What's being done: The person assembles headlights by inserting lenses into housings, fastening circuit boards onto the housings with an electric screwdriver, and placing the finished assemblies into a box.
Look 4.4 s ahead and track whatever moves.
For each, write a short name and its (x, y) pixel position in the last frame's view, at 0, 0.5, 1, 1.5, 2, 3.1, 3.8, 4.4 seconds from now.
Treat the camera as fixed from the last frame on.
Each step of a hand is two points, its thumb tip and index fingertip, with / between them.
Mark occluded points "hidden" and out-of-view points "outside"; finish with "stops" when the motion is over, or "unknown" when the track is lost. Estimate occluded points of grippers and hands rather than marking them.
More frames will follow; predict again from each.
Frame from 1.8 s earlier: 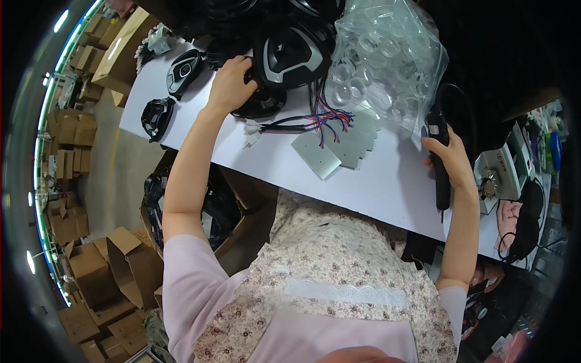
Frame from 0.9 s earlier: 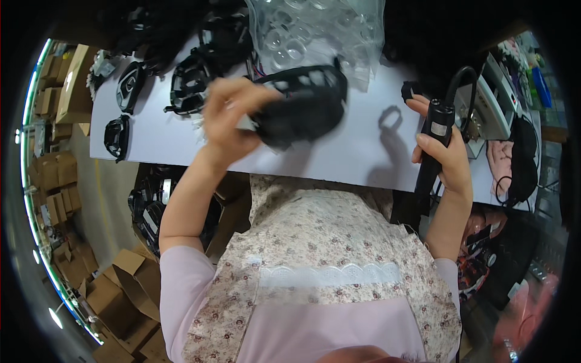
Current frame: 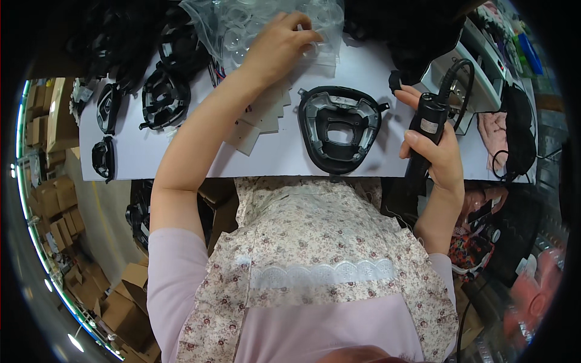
black electric screwdriver: (424, 143) (424, 142) (422, 143) (424, 143) (401, 197) (396, 178) (387, 170) (387, 158)
small black lens bracket: (395, 81) (395, 80) (394, 85) (395, 83) (339, 144) (344, 130) (339, 131) (332, 126)
left hand: (311, 43)/(319, 35) (344, 119)/(338, 108) (339, 124)/(336, 116) (336, 122)/(340, 98) (332, 173)/(358, 133) (324, 138)/(347, 111) (327, 138)/(337, 111) (333, 140)/(324, 110)
right hand: (410, 136)/(401, 98) (408, 135)/(402, 97) (407, 138)/(400, 100) (411, 140)/(399, 102) (394, 217)/(362, 174) (378, 187)/(364, 149) (368, 175)/(359, 142) (367, 166)/(359, 130)

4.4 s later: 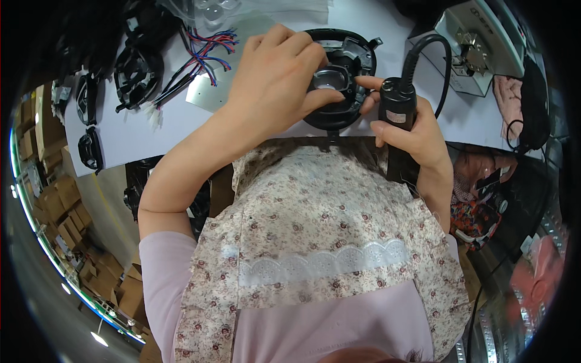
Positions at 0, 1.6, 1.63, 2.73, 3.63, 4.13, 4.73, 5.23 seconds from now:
black electric screwdriver: (398, 118) (393, 116) (396, 114) (553, 141) (532, 101) (484, 49) (441, 34) (440, 33)
silver circuit board with wires: (206, 94) (288, 66) (290, 64) (311, 37) (331, 40) (320, 34) (337, 59) (337, 60)
left hand: (332, 96)/(319, 61) (282, 88)/(280, 39) (283, 87)/(283, 37) (296, 65)/(297, 33) (310, 67)/(312, 34) (304, 58)/(302, 30) (325, 82)/(328, 55) (328, 85)/(332, 57)
right hand: (374, 126)/(363, 84) (364, 134)/(338, 72) (366, 132)/(341, 71) unknown

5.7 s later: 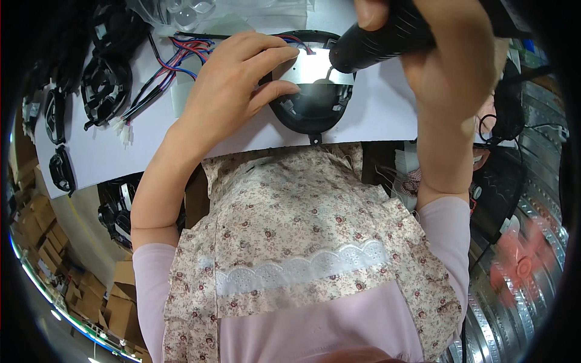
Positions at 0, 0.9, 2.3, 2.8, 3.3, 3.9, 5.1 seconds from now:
black electric screwdriver: (399, 32) (529, 112) (361, 27) (297, 28) (456, 64) (397, 40) (399, 55)
black headlight housing: (310, 83) (309, 83) (307, 89) (303, 87) (305, 88) (306, 90) (308, 114)
silver circuit board with wires: (313, 67) (312, 70) (306, 72) (304, 71) (306, 72) (306, 74) (309, 99)
left hand: (286, 88)/(296, 51) (283, 95)/(284, 49) (284, 90)/(275, 50) (281, 86)/(278, 50) (285, 97)/(272, 49) (282, 95)/(273, 51) (281, 112)/(285, 69)

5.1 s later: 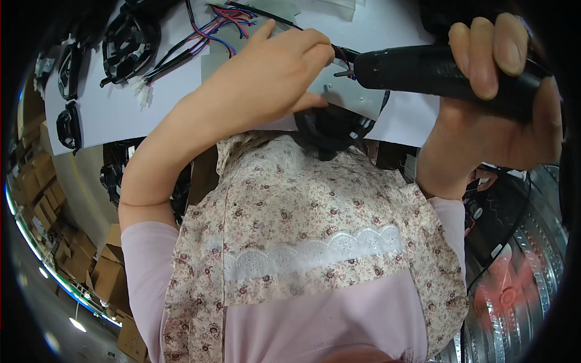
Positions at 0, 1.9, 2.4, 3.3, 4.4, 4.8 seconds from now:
black electric screwdriver: (449, 74) (438, 76) (483, 103) (512, 128) (486, 150) (458, 117)
black headlight housing: (340, 104) (348, 110) (256, 128) (112, 174) hidden hidden
black headlight housing: (130, 47) (130, 47) (130, 47) (130, 47) (300, 75) (312, 80)
left hand: (314, 97)/(327, 57) (320, 107)/(323, 72) (191, 151)/(205, 111) (120, 156)/(114, 157) (299, 103)/(340, 99) (317, 62)/(349, 61)

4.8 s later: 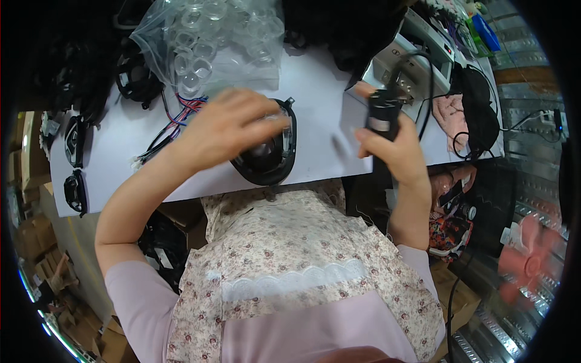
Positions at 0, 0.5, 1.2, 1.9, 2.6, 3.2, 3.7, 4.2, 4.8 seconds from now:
black electric screwdriver: (382, 127) (343, 77) (342, 81) (395, 118) (398, 137) (375, 145) (342, 158) (333, 150) (328, 159)
clear plastic lens: hidden (207, 67) (197, 77) (196, 82) (260, 141) (266, 148) stops
small black lens bracket: hidden hidden hidden (378, 40) (378, 58) (345, 78) (287, 121) (250, 141) (265, 147)
left hand: (259, 126)/(279, 119) (202, 73)/(190, 65) (208, 82)/(191, 69) (193, 79)/(196, 70) (261, 134)/(267, 119) (261, 142)/(260, 116) (270, 152)/(269, 96) (251, 160)/(246, 119) (263, 163)/(258, 131)
right hand: (357, 135)/(360, 97) (321, 44)/(334, 38) (321, 49)/(328, 42) (390, 92)/(389, 51) (396, 119)/(394, 68) (362, 144)/(362, 90) (318, 180)/(299, 132) (313, 160)/(300, 132) (307, 167)/(296, 137)

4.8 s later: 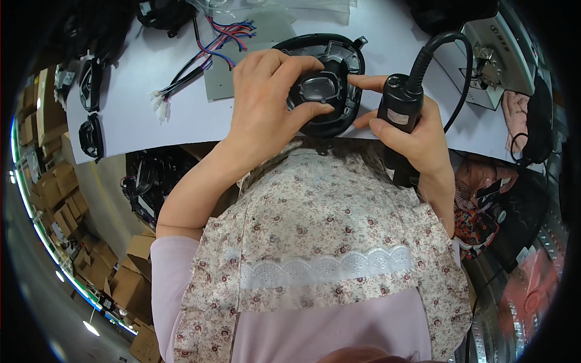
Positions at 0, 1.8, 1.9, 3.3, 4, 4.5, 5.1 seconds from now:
black electric screwdriver: (399, 118) (438, 107) (443, 107) (555, 140) (529, 132) (521, 139) (521, 132)
black headlight housing: (320, 85) (356, 62) stops
small black lens bracket: (319, 88) hidden hidden (361, 71) stops
silver circuit board with wires: (221, 85) (221, 85) (221, 85) (245, 78) (240, 105) (246, 122) (385, 25)
left hand: (315, 107)/(315, 67) (366, 237)/(401, 293) (381, 231)/(421, 268) (213, 106)/(211, 70) (233, 129)/(222, 88) (240, 143)/(230, 107) (348, 52)/(350, 16)
right hand: (373, 122)/(363, 83) (411, 114)/(406, 82) (412, 114)/(407, 83) unknown

